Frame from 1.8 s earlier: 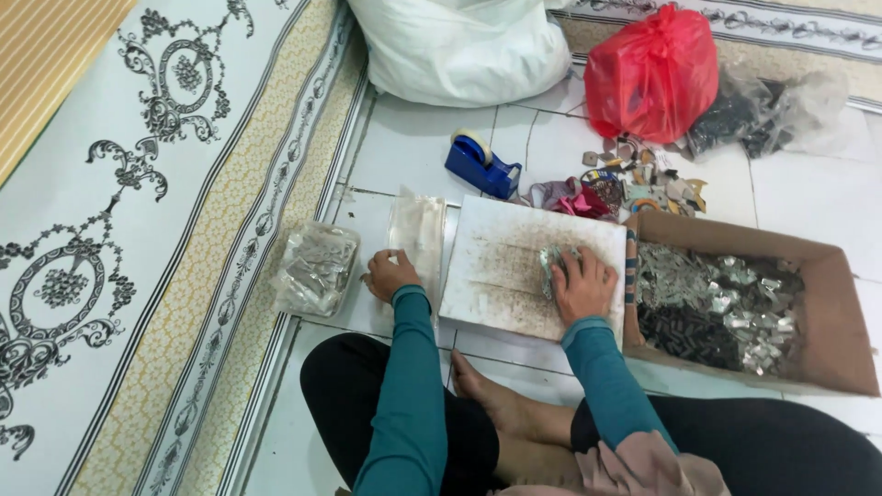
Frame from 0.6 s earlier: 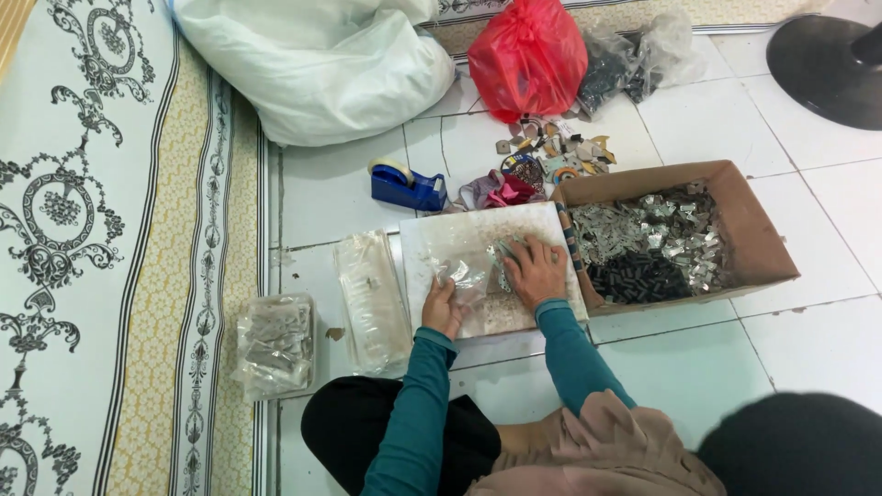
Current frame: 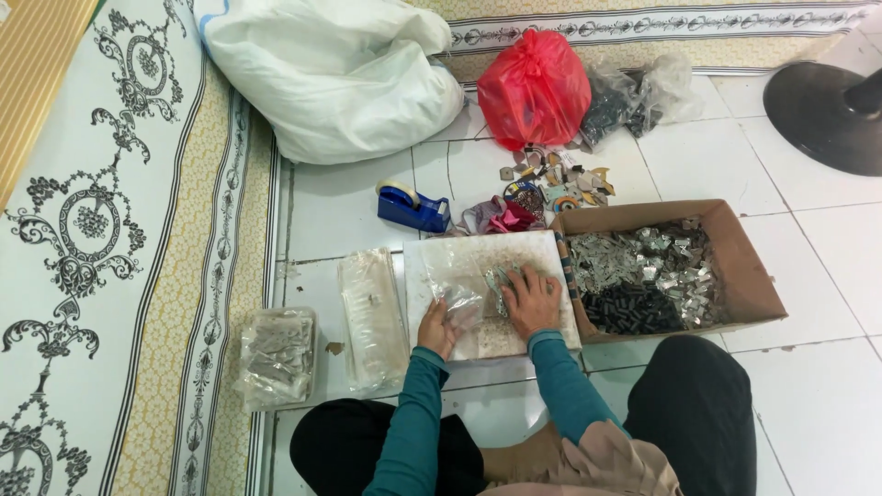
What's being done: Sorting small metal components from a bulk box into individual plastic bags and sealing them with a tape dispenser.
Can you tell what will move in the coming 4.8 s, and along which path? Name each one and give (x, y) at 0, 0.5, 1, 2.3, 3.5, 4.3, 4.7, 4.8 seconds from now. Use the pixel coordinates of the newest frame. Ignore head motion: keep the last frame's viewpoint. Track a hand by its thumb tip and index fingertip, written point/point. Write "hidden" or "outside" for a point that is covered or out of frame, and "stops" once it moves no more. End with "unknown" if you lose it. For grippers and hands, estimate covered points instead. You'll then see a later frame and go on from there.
clear plastic bag: (460, 300) (463, 302) (482, 306) (497, 312) (470, 317) (471, 313) (454, 312) (448, 317)
left hand: (444, 298)/(449, 287) (442, 298)/(446, 288) (448, 275)/(458, 262) (471, 308)/(487, 310) (459, 367)/(468, 350) (479, 344)/(475, 344) stops
right hand: (501, 286)/(510, 274) (502, 290)/(510, 277) (507, 321)/(503, 325) (548, 296)/(543, 286) (524, 317)/(531, 305) (531, 332)/(529, 328) (502, 345)/(492, 346) (502, 347)/(490, 350)

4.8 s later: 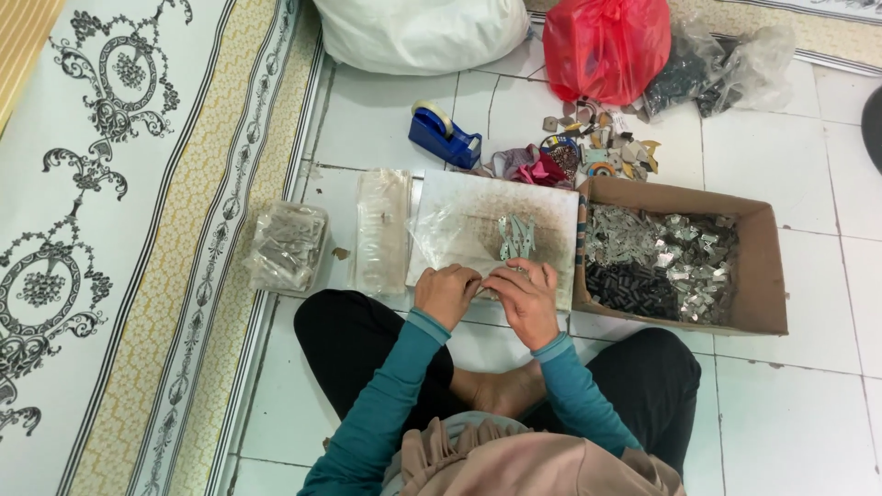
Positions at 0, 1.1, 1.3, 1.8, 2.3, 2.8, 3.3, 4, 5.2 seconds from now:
clear plastic bag: (452, 245) (454, 277) (459, 275) (457, 275) (465, 268) (465, 263) (484, 255) (494, 264) (476, 254)
left hand: (477, 280)/(476, 279) (465, 264)/(469, 262) (461, 256)/(465, 253) (454, 244)/(452, 233) (454, 241)/(449, 239) (449, 226)/(453, 224) (468, 247)/(471, 245) (485, 253)/(489, 248) (467, 233)/(470, 229)
right hand: (495, 284)/(483, 284) (477, 279)/(479, 266) (484, 270)/(490, 262) (466, 264)/(474, 260) (477, 268)/(484, 264) (534, 220)/(535, 209) (523, 254)/(532, 256) (545, 233)/(545, 224) (537, 216)/(534, 207)

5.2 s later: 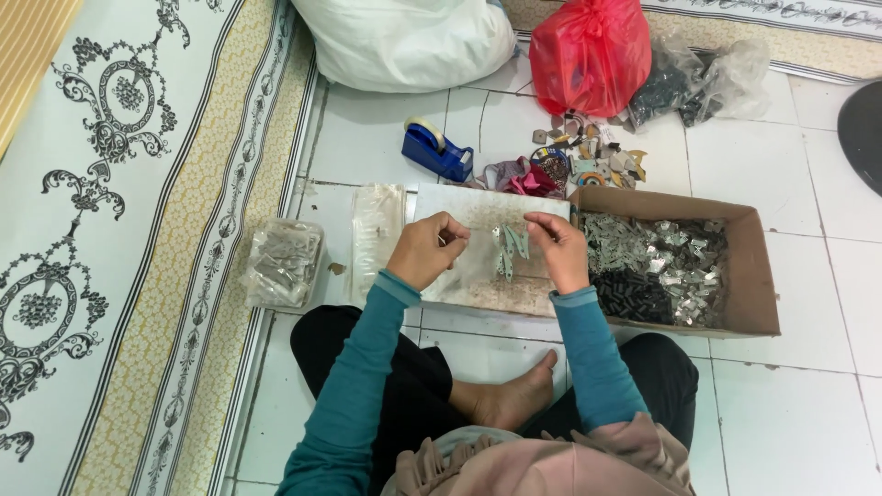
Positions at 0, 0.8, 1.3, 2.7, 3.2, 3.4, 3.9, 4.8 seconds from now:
clear plastic bag: (471, 262) (480, 258) (486, 258) stops
left hand: (463, 241)/(465, 238) (468, 237)/(470, 234) (471, 237)/(473, 234) (479, 238)/(481, 235) (486, 240)/(487, 237) (483, 227)/(486, 221) (480, 232)/(483, 225) (475, 236)/(478, 232)
right hand: (530, 224)/(527, 215) (523, 246)/(528, 248) (531, 242)/(538, 237) (537, 236)/(540, 229) (511, 248)/(495, 245) (518, 242)/(513, 231) (501, 269)/(519, 257) (530, 243)/(527, 239)

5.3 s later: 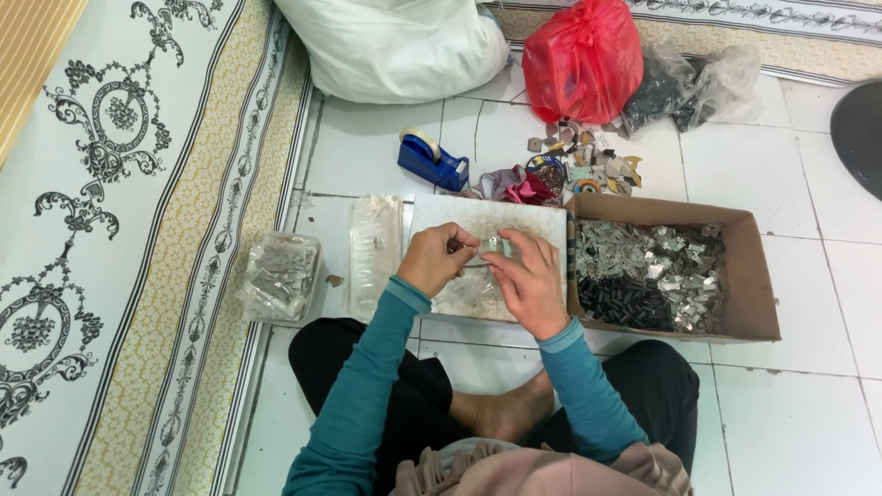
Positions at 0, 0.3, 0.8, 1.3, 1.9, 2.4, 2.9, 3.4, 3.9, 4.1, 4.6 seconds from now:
clear plastic bag: (478, 280) (480, 267) (474, 261) (474, 263) (479, 265) (479, 268) (467, 269) (466, 273) (460, 281) (455, 274) (455, 259)
left hand: (470, 251)/(473, 246) (468, 241)/(472, 236) (464, 237)/(468, 232) (462, 234)/(466, 231) (464, 238)/(470, 233) (465, 241)/(467, 237) (451, 245)/(455, 241) (464, 246)/(467, 241) (467, 246)/(467, 240) (454, 245)/(457, 239) (423, 250)/(431, 223)
right hand: (493, 266)/(484, 257) (532, 230)/(523, 222) (509, 252)/(510, 241) (496, 248)/(496, 243) (511, 260)/(507, 248) (501, 258)/(505, 253) (516, 242)/(521, 234) (488, 254)/(488, 251) (467, 271)/(470, 267) (465, 290)/(465, 257) (467, 249)/(462, 245)

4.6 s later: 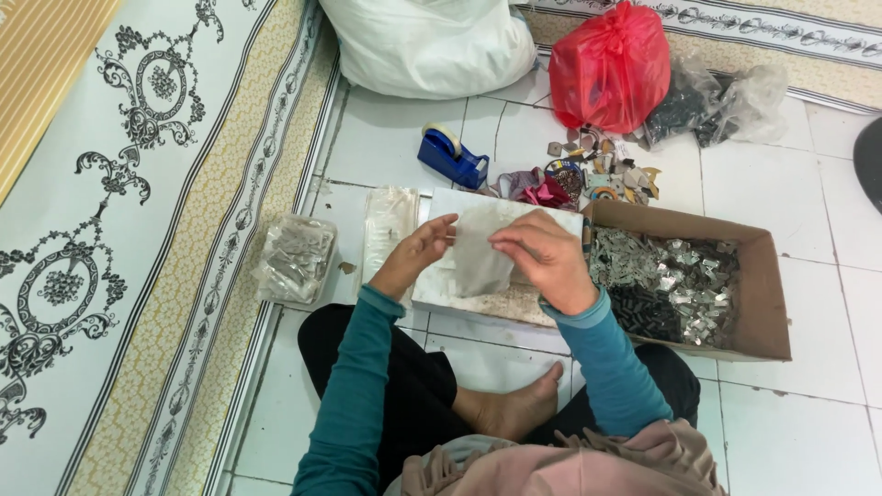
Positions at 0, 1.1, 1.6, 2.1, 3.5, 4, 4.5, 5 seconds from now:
clear plastic bag: (481, 251) (514, 240) (513, 285) (509, 287) (526, 249) (521, 233) (488, 272) (493, 289)
bunch of small flat metal pieces: hidden (489, 297) (485, 318) (491, 320) (488, 295) (494, 214) (489, 233) (494, 231)
left hand: (446, 242)/(455, 217) (478, 309)/(479, 290) (475, 306)/(466, 310) (491, 315)/(479, 311) (491, 303)/(494, 289) (481, 219)/(493, 215) (462, 239)/(479, 222) (508, 261)/(505, 232)
right hand: (493, 242)/(490, 238) (510, 279)/(508, 275) (500, 304)/(501, 301) (504, 297)/(505, 292) (520, 248)/(514, 235) (517, 249)/(514, 242) (503, 333)/(484, 308) (501, 342)/(493, 306)

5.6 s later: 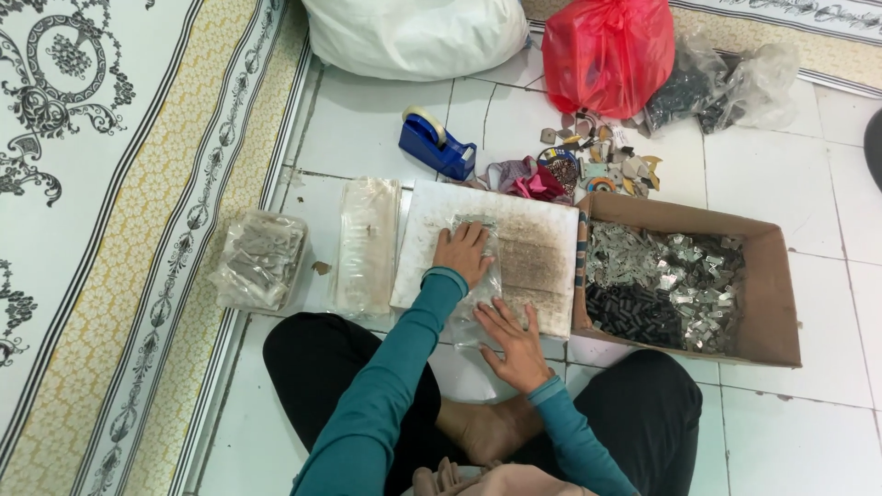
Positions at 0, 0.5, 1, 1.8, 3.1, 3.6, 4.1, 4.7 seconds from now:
clear plastic bag: (475, 289) (471, 284) (472, 283) (472, 268) (471, 257) stops
left hand: (492, 257)/(485, 234) (449, 314)/(459, 295) (452, 321)/(465, 309) (451, 317)/(451, 310) (491, 298)/(483, 262) (493, 299)/(491, 267) stops
right hand: (479, 344)/(473, 310) (491, 350)/(476, 315) (488, 345)/(482, 338) (500, 312)/(495, 307) (493, 266)/(499, 252) (506, 253)/(509, 248) (489, 243)/(503, 246) (496, 262)/(488, 254)

